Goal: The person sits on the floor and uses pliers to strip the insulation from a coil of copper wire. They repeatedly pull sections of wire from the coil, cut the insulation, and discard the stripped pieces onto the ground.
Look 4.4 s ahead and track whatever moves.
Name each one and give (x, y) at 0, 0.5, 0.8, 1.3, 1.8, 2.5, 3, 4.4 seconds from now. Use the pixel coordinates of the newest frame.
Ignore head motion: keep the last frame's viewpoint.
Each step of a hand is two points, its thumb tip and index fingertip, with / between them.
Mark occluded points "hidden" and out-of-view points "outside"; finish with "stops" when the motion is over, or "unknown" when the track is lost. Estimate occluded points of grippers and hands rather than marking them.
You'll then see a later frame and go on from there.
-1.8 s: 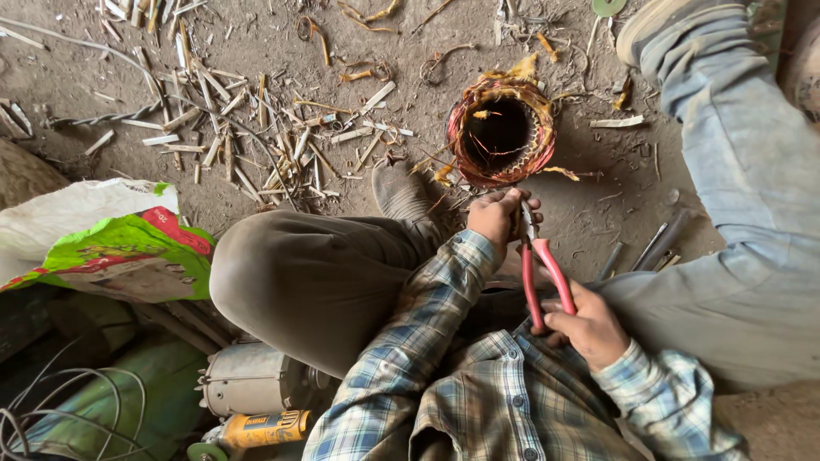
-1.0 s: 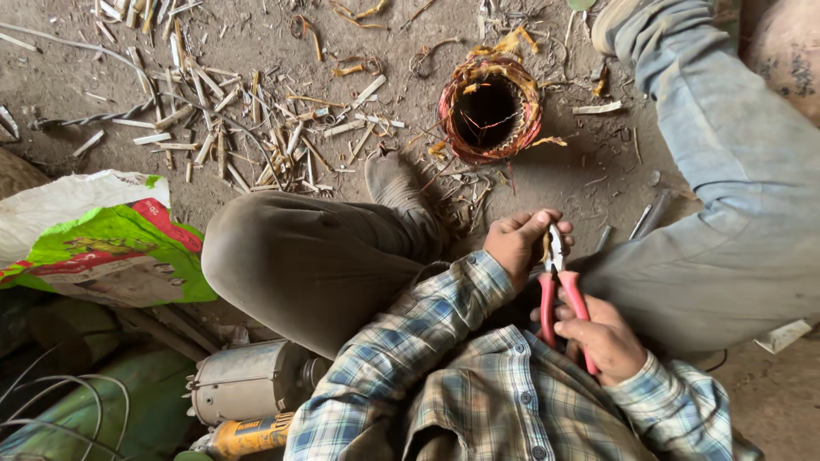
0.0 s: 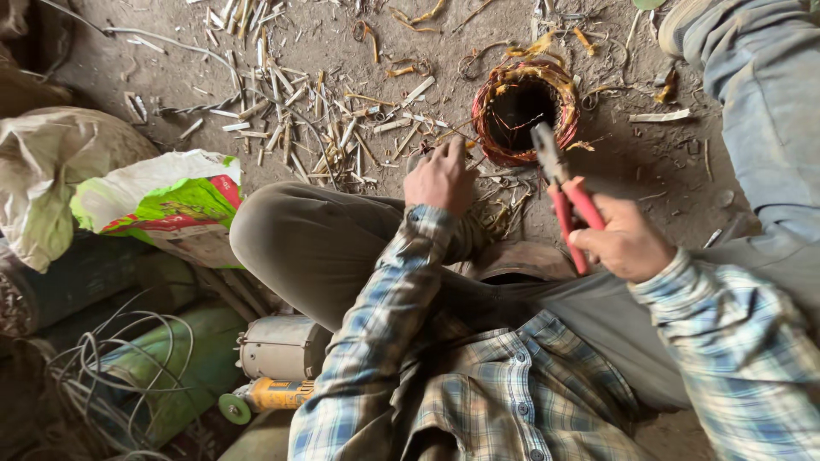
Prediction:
red-handled pliers: (561, 187) (545, 191) (541, 192) (550, 177) (535, 193) (519, 193) (499, 201) (474, 197)
left hand: (476, 165)/(455, 145) (456, 172)/(449, 165) (465, 147)/(458, 155) (436, 130)/(435, 118) (473, 135)/(471, 129) (479, 154)/(484, 130) (463, 141)/(466, 135) (453, 160)/(450, 161)
right hand: (574, 238)/(549, 204) (557, 227)/(561, 224) (553, 228)/(554, 220) (564, 215)/(547, 192) (540, 238)/(524, 197) (526, 236)/(511, 199) (506, 240)/(491, 217) (478, 226)/(461, 201)

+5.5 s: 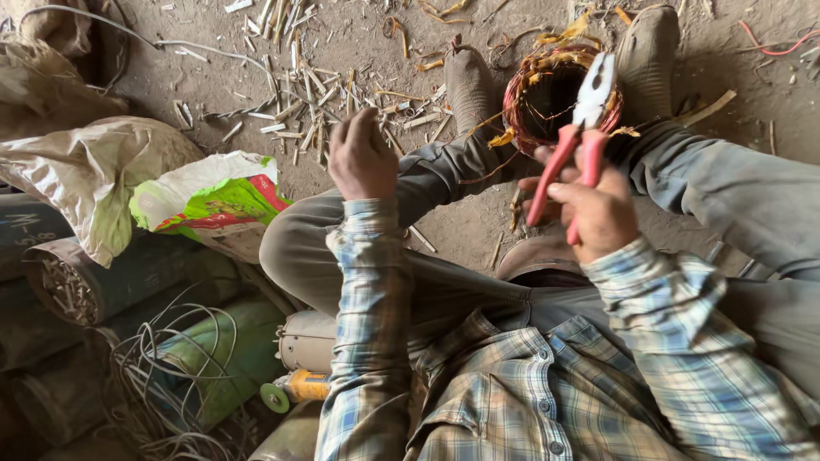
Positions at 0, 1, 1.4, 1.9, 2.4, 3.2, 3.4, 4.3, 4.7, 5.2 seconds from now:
red-handled pliers: (580, 132) (663, 117) (717, 104) (709, 123) (687, 128) (529, 214) (525, 217) (536, 222) (533, 224) (532, 232)
stator with copper wire coil: (559, 100) (559, 100) (559, 100) (559, 100) (559, 100) (559, 100) (559, 100) (573, 108) (584, 107) (580, 117)
short yellow insulation scrap: (501, 138) (393, 102) (352, 89) hidden hidden (441, 84) stops
left hand: (373, 117)/(373, 108) (485, 155)/(475, 161) (341, 106)/(347, 80) (512, 170)/(472, 171) (495, 147)/(476, 176) (485, 158)/(479, 148) (490, 168)/(492, 160) (512, 149)/(521, 166) (537, 151)/(546, 162) (539, 163)/(549, 175)
right hand: (560, 186)/(560, 134) (619, 174)/(634, 111) (654, 164)/(678, 101) (647, 181)/(676, 113) (632, 179)/(656, 125) (525, 249)/(520, 246) (528, 254)/(515, 242) (534, 262)/(519, 227) (531, 266)/(517, 226) (531, 276)/(518, 235)

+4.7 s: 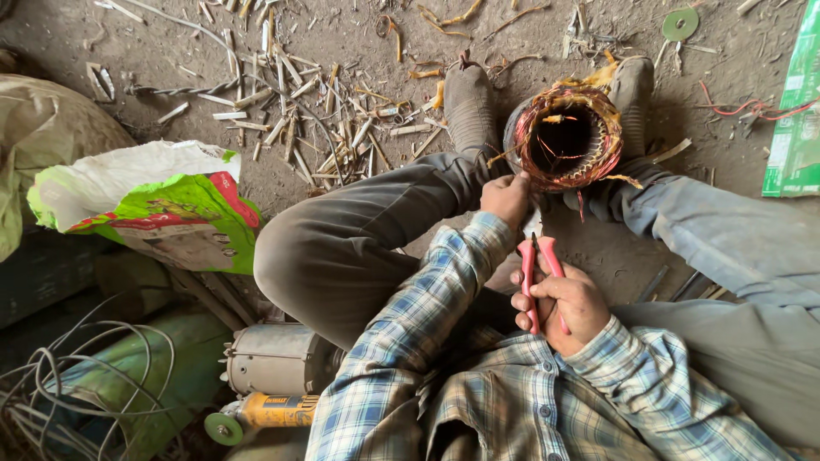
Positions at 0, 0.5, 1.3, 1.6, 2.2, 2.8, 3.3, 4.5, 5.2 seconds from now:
red-handled pliers: (537, 248) (538, 257) (544, 271) (547, 277) (550, 272) (559, 279) (639, 269) (726, 157) (618, 175)
stator with copper wire coil: (565, 136) (562, 145) (561, 160) (563, 161) (564, 155) (562, 129) (559, 129) (559, 129) (558, 116)
long yellow insulation sleeve: hidden hidden hidden hidden hidden (534, 187) (489, 206) (436, 35) (436, 35)
left hand: (523, 173)/(527, 183) (523, 184)/(531, 196) (520, 210)/(533, 224) (528, 217)/(534, 233) (530, 212)/(542, 228) (537, 190)/(548, 193) (490, 252)/(505, 254) (502, 101)/(525, 41) (600, 165)/(615, 146)
right hand: (536, 290)/(519, 248) (538, 300)/(521, 258) (549, 322)/(528, 274) (556, 327)/(533, 282) (560, 323)/(534, 280) (574, 324)/(549, 282) (639, 330)/(618, 271) (679, 162)/(704, 156) (586, 181)/(610, 162)

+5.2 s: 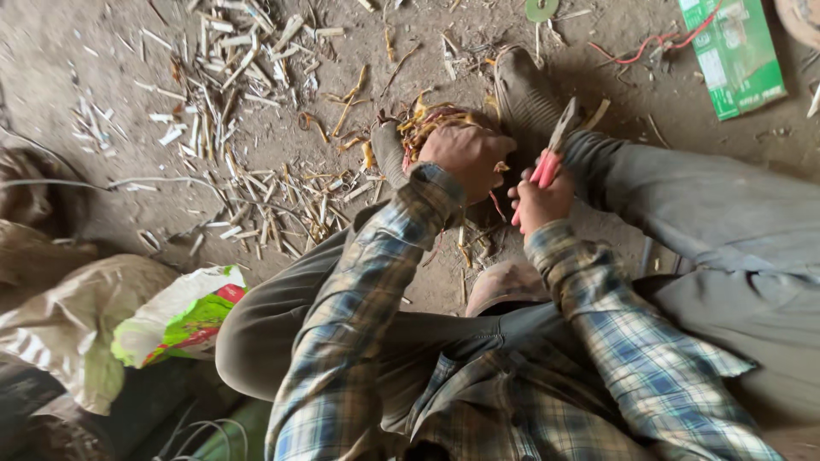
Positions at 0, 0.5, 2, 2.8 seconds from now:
red-handled pliers: (548, 160) (585, 157) (580, 181) (557, 194)
stator with copper wire coil: (445, 143) (452, 166) stops
left hand: (501, 170)/(509, 147) (548, 147)/(537, 152) (542, 210)/(552, 203) (531, 198)/(533, 193)
right hand: (520, 178)/(536, 152) (557, 180)/(566, 155) (573, 212)/(582, 198) (559, 224)/(567, 199)

